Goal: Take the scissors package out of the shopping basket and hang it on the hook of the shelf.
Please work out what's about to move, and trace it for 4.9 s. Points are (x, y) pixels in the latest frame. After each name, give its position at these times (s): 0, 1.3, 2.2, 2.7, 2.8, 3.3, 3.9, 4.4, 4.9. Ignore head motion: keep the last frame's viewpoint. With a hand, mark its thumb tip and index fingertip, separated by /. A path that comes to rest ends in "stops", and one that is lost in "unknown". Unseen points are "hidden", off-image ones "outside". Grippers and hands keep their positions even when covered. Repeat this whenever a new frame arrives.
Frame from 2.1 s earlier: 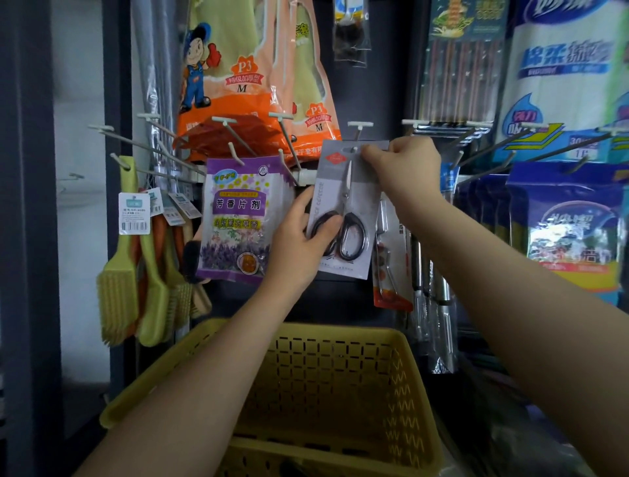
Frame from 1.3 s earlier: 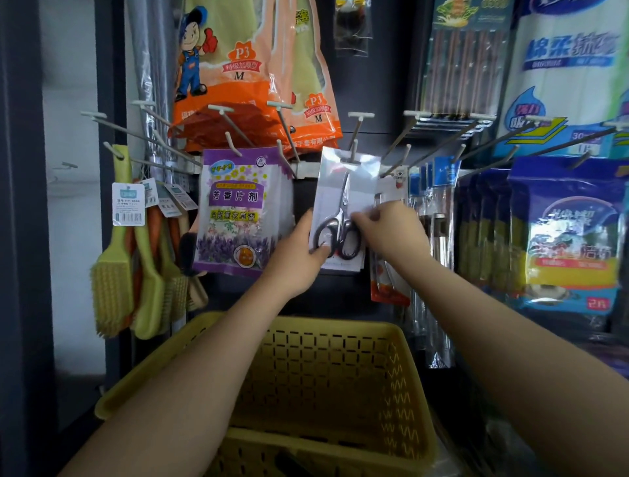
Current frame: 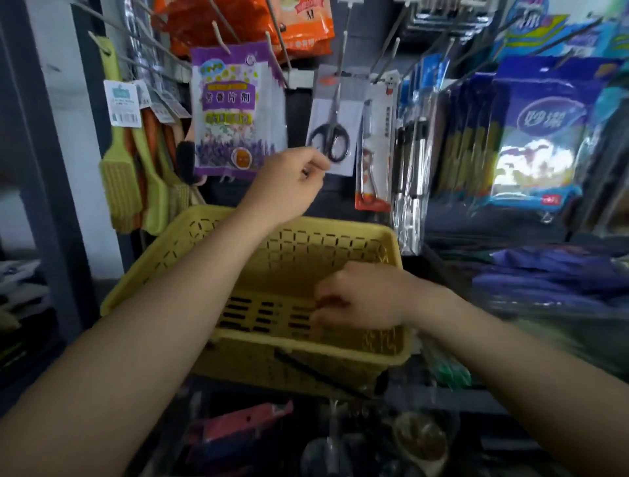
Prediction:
grey carded scissors package: hidden (282, 340) (349, 193) (347, 107) (344, 109) (336, 100) (334, 103) (334, 118) (335, 121)
yellow plastic shopping basket: (275, 300) (286, 290) (288, 298) stops
left hand: (316, 172)/(332, 165) (222, 392)/(235, 349) (310, 196)/(331, 142) (330, 138)/(329, 128) (334, 138)/(330, 131) (338, 123)/(334, 112) (326, 110)/(328, 98) (329, 146)/(325, 134) (320, 146)/(321, 137)
right hand: (305, 319)/(326, 318) (305, 306)/(301, 311) (350, 189)/(348, 200) (395, 58)/(359, 116) (356, 66)/(353, 111) (344, 37)/(355, 65) (352, 45)/(354, 56) (350, 70)/(358, 93) (350, 124)/(360, 122)

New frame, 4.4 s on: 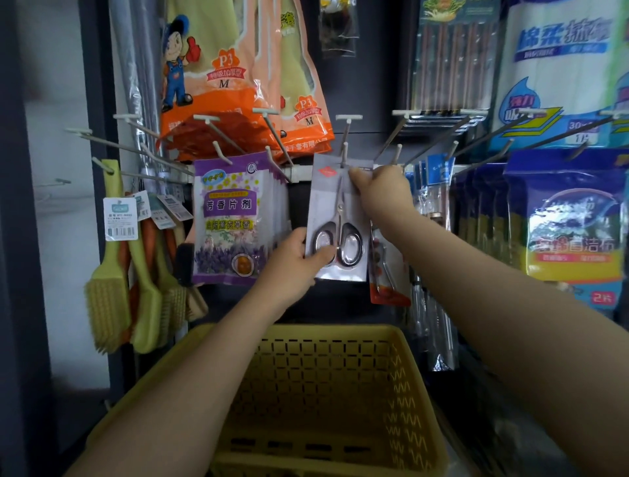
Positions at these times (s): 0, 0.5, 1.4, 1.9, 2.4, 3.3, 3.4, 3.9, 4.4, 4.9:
grey carded scissors package: (340, 216) (341, 218) (333, 232) (333, 232) (333, 232) hidden hidden hidden hidden hidden
grey carded scissors package: hidden hidden outside outside (300, 417) (351, 256) (348, 254) (348, 210) (338, 219) (338, 214)
left hand: (336, 245)/(331, 232) (327, 246)/(327, 235) outside outside outside (334, 285)/(340, 262) (333, 275)/(340, 259) (332, 224)/(333, 226) (318, 246)/(309, 221) (326, 275)/(333, 275)
right hand: (352, 167)/(362, 189) (357, 216)/(366, 213) outside outside (333, 383)/(327, 362) (390, 203)/(396, 190) (375, 186)/(372, 194) (365, 135)/(366, 143) (354, 163)/(366, 146) (349, 233)/(359, 223)

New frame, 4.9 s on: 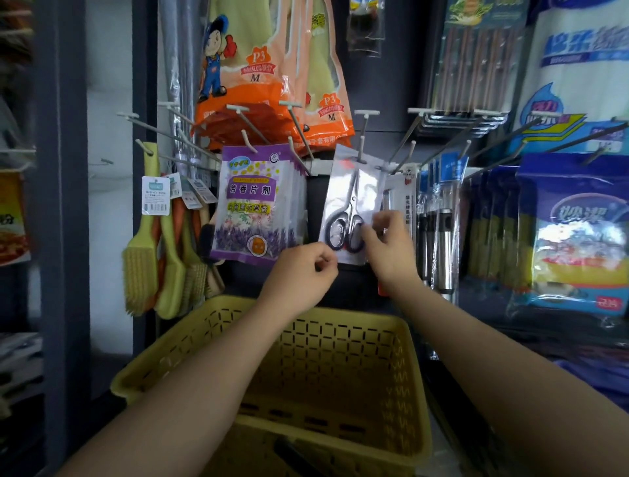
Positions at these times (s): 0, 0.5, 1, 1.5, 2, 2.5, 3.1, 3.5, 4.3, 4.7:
grey carded scissors package: hidden hidden hidden outside outside (297, 406) (322, 287) (355, 222) (336, 207) (344, 210)
yellow plastic shopping basket: (295, 391) (295, 391) (295, 391) (291, 423) (297, 423) (299, 395) stops
left hand: (335, 259)/(341, 260) (324, 254)/(330, 256) (315, 408)/(317, 389) outside outside (291, 435)/(275, 327) (330, 281)/(324, 260) (327, 243)/(319, 239) (301, 262)/(300, 263) (299, 267)/(298, 268)
right hand: (361, 224)/(372, 215) (363, 219)/(370, 228) (338, 385)/(344, 394) outside outside (322, 353)/(310, 332) (370, 244)/(375, 258) (379, 168)/(380, 174) (366, 163)/(371, 173) (357, 211)/(387, 184)

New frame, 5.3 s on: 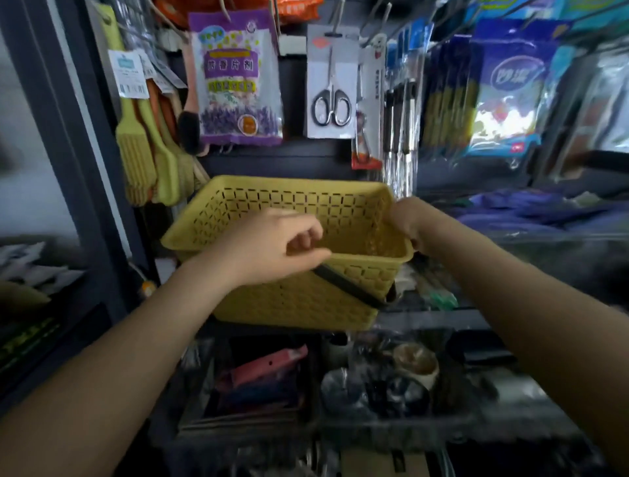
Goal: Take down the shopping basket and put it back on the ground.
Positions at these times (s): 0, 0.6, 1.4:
yellow plastic shopping basket: (295, 251) (435, 331) outside
left hand: (329, 252)/(326, 239) outside outside
right hand: (382, 212)/(379, 225) outside outside

